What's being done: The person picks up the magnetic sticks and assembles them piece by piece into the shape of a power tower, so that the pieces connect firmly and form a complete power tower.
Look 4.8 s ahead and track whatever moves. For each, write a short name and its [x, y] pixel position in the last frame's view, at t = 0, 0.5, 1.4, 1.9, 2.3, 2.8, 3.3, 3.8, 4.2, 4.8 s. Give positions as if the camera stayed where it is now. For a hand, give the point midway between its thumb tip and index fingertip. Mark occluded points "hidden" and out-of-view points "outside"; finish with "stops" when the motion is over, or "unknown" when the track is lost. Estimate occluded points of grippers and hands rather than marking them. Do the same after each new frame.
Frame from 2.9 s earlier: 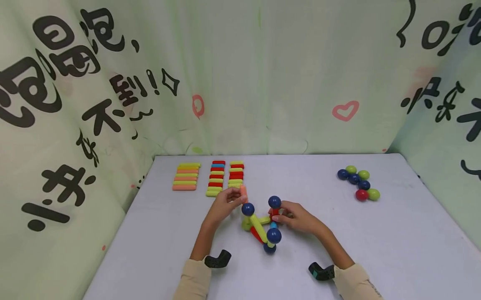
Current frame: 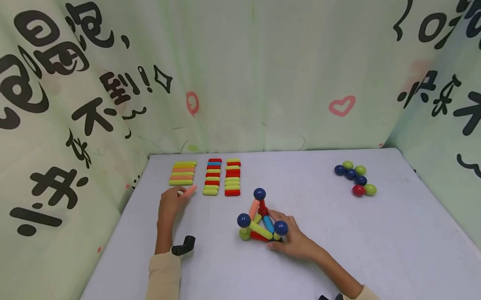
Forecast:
magnetic stick and ball tower: [262, 222] [257, 235] [258, 229] stops
long pink magnetic stick: [189, 192] [231, 193] [254, 215] [252, 221] stops
short yellow-green magnetic stick: [210, 193] [210, 193] [210, 193] [210, 193] [210, 193] [211, 193] [211, 195] [229, 192] [239, 197] [250, 200]
left hand: [195, 193] [240, 191] [263, 211] [264, 211] [244, 197] [219, 193] [220, 196] [236, 191] [247, 198] [255, 205]
right hand: [273, 225] [274, 229] [277, 216] [274, 217] [277, 222] [275, 225] [275, 226] [274, 226] [275, 224] [278, 219]

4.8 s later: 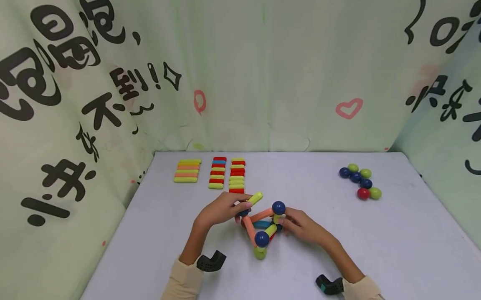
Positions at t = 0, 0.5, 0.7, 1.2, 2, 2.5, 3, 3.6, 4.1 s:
magnetic stick and ball tower: [262, 228] [262, 226] [262, 227] [262, 226] [273, 214] [275, 209] stops
short yellow-green magnetic stick: [255, 199] [264, 205] [263, 207] [281, 194] stops
short red magnetic stick: [237, 191] [237, 191] [237, 191] [238, 194] [240, 199] [258, 192] [265, 197] stops
left hand: [260, 204] [267, 206] [266, 208] [251, 193] [246, 200] [262, 191] [269, 194] [265, 191] [240, 190]

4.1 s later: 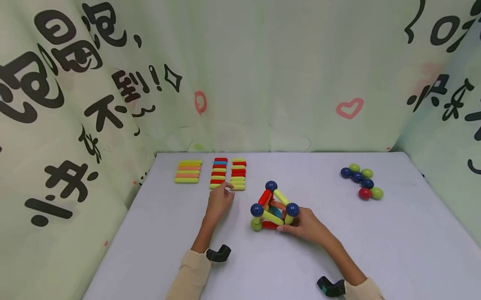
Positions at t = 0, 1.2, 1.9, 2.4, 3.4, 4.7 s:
short yellow-green magnetic stick: [238, 187] [250, 183] [270, 202] [272, 207] [276, 209] [276, 209]
short yellow-green magnetic stick: [214, 187] [214, 187] [214, 187] [214, 187] [219, 187] [257, 182]
left hand: [241, 190] [258, 184] [277, 201] [279, 206] [231, 187] [265, 181]

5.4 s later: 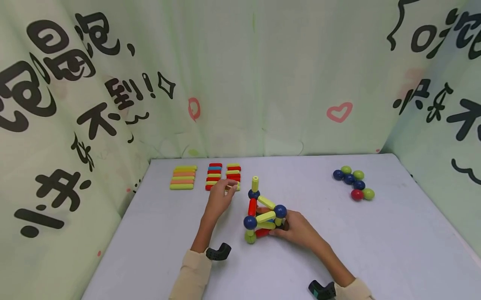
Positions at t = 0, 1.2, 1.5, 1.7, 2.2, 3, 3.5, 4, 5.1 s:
magnetic stick and ball tower: [262, 217] [271, 205] [271, 205] [271, 205] [271, 205] [270, 211] [270, 211] [261, 215] [264, 216]
short yellow-green magnetic stick: [237, 187] [248, 183] [257, 194] [257, 193] [240, 196] stops
short yellow-green magnetic stick: [233, 184] [233, 184] [233, 184] [233, 184] [233, 184] [235, 186] [241, 182] [262, 192] [272, 207]
left hand: [244, 184] [255, 186] [262, 194] [263, 194] [240, 184] [243, 189] [251, 183] [269, 193] [280, 208]
right hand: [277, 224] [285, 214] [285, 214] [285, 214] [286, 214] [284, 216] [284, 218] [269, 227] unknown

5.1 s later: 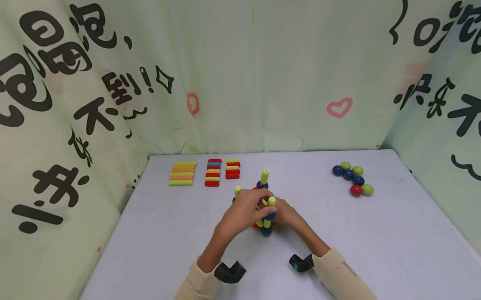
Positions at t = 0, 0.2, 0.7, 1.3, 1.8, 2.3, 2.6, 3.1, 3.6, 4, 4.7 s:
red magnetic ball: [356, 191] [356, 191] [356, 191] [356, 191] [356, 191] [356, 191] [356, 191] [356, 191] [353, 191] [350, 192] [272, 164]
left hand: [280, 204] [279, 204] [263, 196] [222, 184] [219, 185] [208, 182] [212, 184] [216, 189] [242, 217] [250, 221] [252, 224]

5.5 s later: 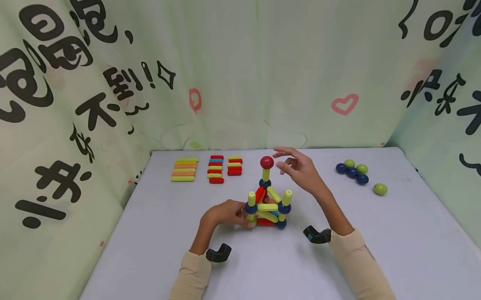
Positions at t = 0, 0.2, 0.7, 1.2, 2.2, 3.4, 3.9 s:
green magnetic ball: [380, 189] [380, 189] [380, 188] [378, 192] [291, 188] [294, 186] [294, 186]
dark blue magnetic ball: [362, 179] [362, 179] [362, 179] [362, 179] [362, 179] [363, 180] [353, 182]
left hand: [256, 220] [255, 214] [258, 201] [261, 208] [262, 209] [258, 200] [267, 197]
right hand: [283, 157] [315, 154] [380, 180] [377, 186] [295, 187] [363, 178] [352, 178]

